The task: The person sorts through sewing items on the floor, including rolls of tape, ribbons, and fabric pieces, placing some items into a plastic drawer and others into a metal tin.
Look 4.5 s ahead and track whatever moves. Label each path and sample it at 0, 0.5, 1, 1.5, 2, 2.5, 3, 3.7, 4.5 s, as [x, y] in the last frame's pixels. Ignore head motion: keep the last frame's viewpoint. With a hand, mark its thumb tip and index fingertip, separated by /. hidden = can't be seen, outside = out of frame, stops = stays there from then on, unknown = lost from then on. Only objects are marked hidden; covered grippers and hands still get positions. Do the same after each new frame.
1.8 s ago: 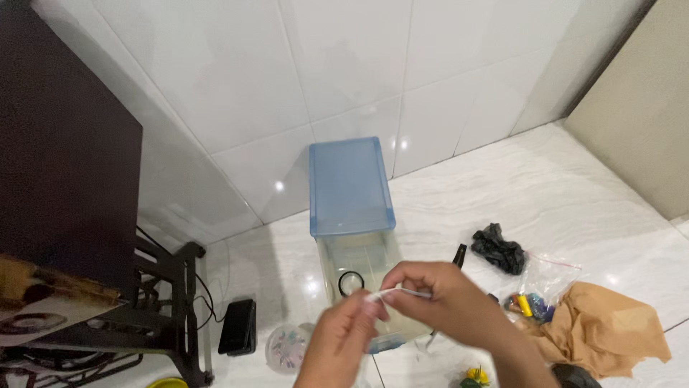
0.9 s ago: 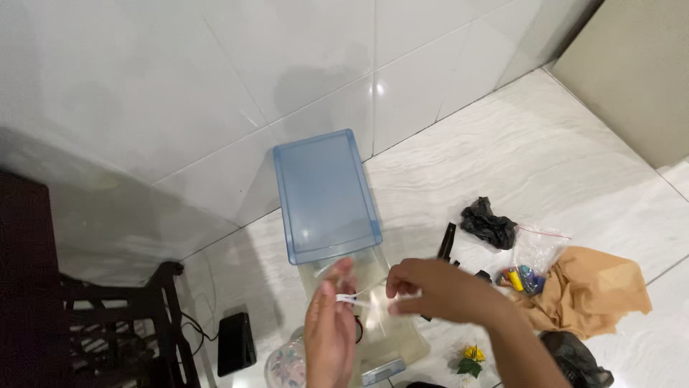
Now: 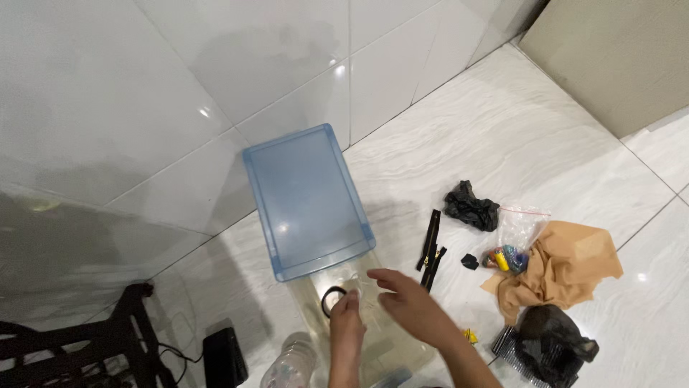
thin white ribbon: [353, 289] [384, 265] [384, 265] [384, 265] [384, 265] [384, 265] [384, 265] [384, 265] hidden
bunch of black zippers: [431, 252] [431, 253] [449, 287] [465, 316] [364, 364] [366, 291] [366, 279] [367, 265] [367, 265]
clear zip bag of thread spools: [511, 246] [511, 246] [511, 246] [511, 246] [511, 246] [511, 246] [518, 237] [492, 336] outside
left hand: [348, 293]/[357, 290] [436, 296]/[426, 287] [440, 281]/[431, 285] [462, 311]/[470, 305] [342, 353]/[363, 337] [361, 280]/[366, 282] [436, 319]/[418, 294] [462, 343]/[467, 348] outside
right hand: [384, 299]/[375, 268] [425, 260]/[443, 269] [446, 288]/[451, 294] [481, 308]/[485, 293] [418, 353]/[410, 333] [381, 336]/[382, 292] [491, 245]/[522, 239] [540, 347]/[534, 342] outside

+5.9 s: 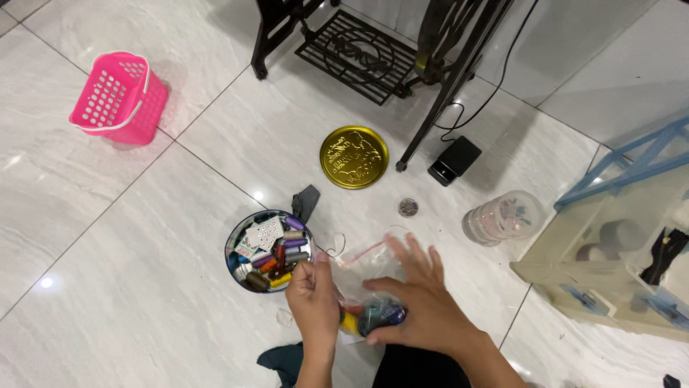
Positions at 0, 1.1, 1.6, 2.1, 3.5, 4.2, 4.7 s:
clear zip bag of thread spools: [371, 296] [291, 247] [278, 235] [306, 241] hidden hidden hidden
left hand: [322, 256]/[323, 285] [287, 253]/[287, 252] [264, 246]/[241, 243] [310, 240]/[293, 228] outside outside outside
right hand: [372, 342]/[366, 279] [333, 267]/[332, 259] [350, 272]/[348, 270] [411, 283]/[404, 277] outside outside outside

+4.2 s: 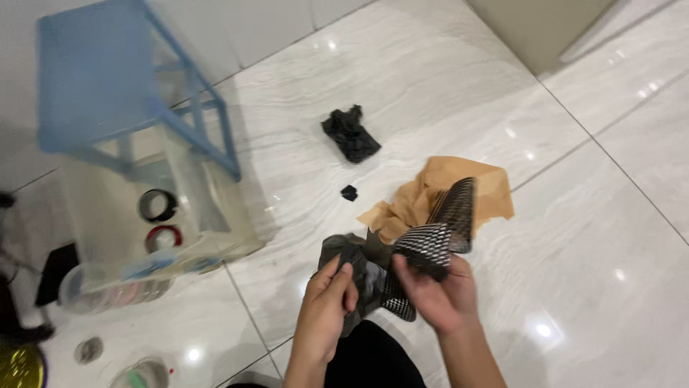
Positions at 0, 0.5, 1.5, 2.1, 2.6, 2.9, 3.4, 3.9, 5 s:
thin white ribbon: hidden [190, 192] [190, 192] [156, 208] [110, 231] [127, 354] [229, 355] [206, 327] [136, 353]
large black plastic bag: [351, 275] [238, 343] [153, 380] [221, 320] [189, 332] [145, 347] [148, 367] [146, 366] [157, 343]
black rhinestone mesh sheet: [431, 246] [330, 324] [176, 363] [168, 357] [161, 351] stops
left hand: [346, 268]/[360, 258] [247, 353]/[263, 343] [184, 368]/[189, 348] [212, 330]/[214, 320] [182, 349]/[189, 342] [142, 364]/[162, 347] [133, 384]/[142, 368] outside/[153, 374] outside
right hand: [438, 250]/[422, 238] [253, 361]/[248, 351] [184, 375]/[186, 348] [213, 224]/[214, 203] [132, 247]/[152, 246] [130, 365]/[140, 370] [242, 339]/[249, 336] [199, 302]/[194, 305] outside

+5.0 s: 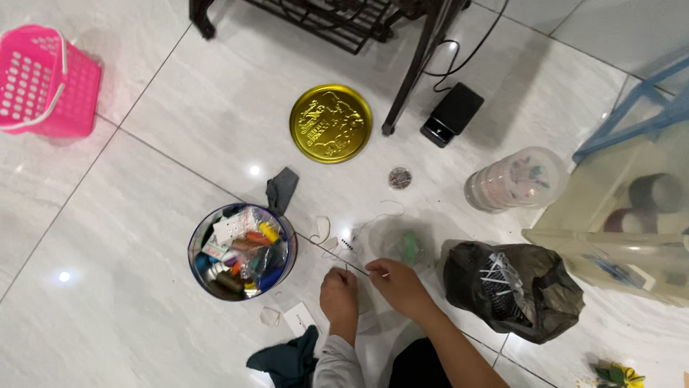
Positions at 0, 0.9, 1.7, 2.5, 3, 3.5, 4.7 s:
large black plastic bag: [512, 289] [512, 289] [512, 289] [512, 289] [512, 289] [494, 282] [468, 280]
black rhinestone mesh sheet: [500, 291] [500, 291] [500, 291] [500, 291] [500, 291] [500, 291] [484, 288]
small rhinestone strip: hidden [391, 294] [392, 290] [415, 308] [457, 303] [501, 298] hidden
tiny black beaded trim: [347, 244] [347, 244] [347, 246] [351, 264] [468, 304] hidden hidden
yellow artificial flower: [618, 375] [618, 375] [618, 375] [618, 375] [618, 375] [618, 375] [601, 376]
left hand: [350, 272]/[347, 278] [354, 281]/[355, 280] [345, 245]/[341, 244] [338, 273]/[334, 272] [443, 306]/[446, 304] [483, 298]/[449, 267] [460, 285]/[426, 257]
right hand: [372, 275]/[369, 267] [394, 273]/[388, 278] [395, 266]/[385, 272] [420, 289]/[409, 283] [464, 299]/[464, 320] [518, 283]/[499, 269] [592, 373]/[603, 368]

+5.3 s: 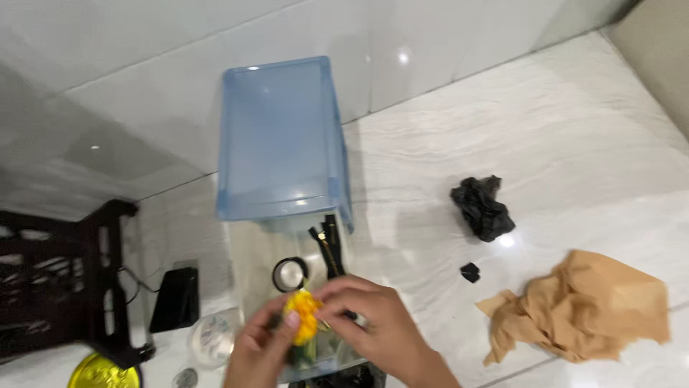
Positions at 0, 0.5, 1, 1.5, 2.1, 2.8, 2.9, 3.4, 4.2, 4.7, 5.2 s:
yellow artificial flower: [303, 321] [308, 235] [311, 223] stops
small crumpled black plastic bag: [482, 208] [482, 208] [486, 218] [425, 300] [425, 325] [426, 356] stops
small black fabric scrap: [470, 273] [470, 273] [470, 273] [480, 275] [492, 292] [461, 292] stops
tan fabric piece: [581, 309] [581, 309] [581, 309] [581, 309] [581, 309] [555, 326] [570, 344] outside outside outside outside
left hand: [286, 313]/[289, 298] [302, 235]/[293, 234] [423, 296]/[405, 281] [416, 304]/[405, 296] [503, 288]/[502, 299] [562, 327]/[542, 290] [634, 380]/[606, 303] outside outside outside outside
right hand: [329, 322]/[327, 313] [456, 264]/[455, 259] [492, 244]/[505, 235] [478, 284]/[489, 264] [503, 287]/[487, 308] [649, 330]/[612, 322] [688, 351]/[642, 333] outside outside outside/[663, 367] outside

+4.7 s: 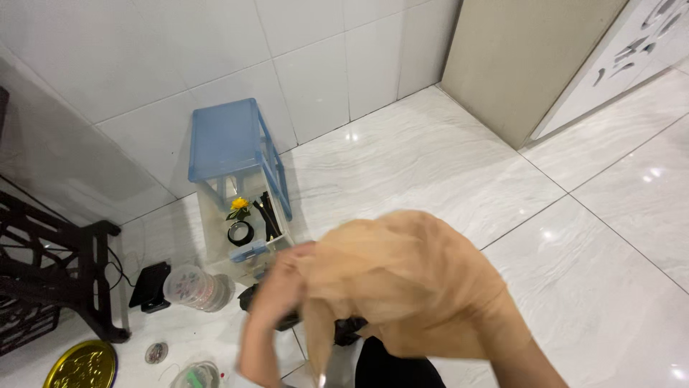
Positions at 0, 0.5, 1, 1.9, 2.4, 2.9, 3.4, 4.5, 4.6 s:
tan fabric piece: [398, 280] [354, 271] [469, 219] [454, 214] [497, 169] [465, 231] [440, 240] [389, 225] [394, 231]
left hand: [314, 265]/[328, 257] [190, 206]/[202, 216] [331, 187]/[352, 170] [379, 139]/[382, 145] [392, 95]/[398, 99] [373, 227]/[369, 233] [391, 192]/[388, 191] [389, 249]/[387, 249] [381, 248]/[385, 252]
right hand: [428, 237]/[425, 233] [504, 240]/[480, 249] [550, 265]/[504, 259] [627, 182]/[605, 179] outside/[665, 146] [565, 294]/[561, 302] [528, 248]/[538, 256] [424, 240]/[419, 230] [425, 244]/[424, 240]

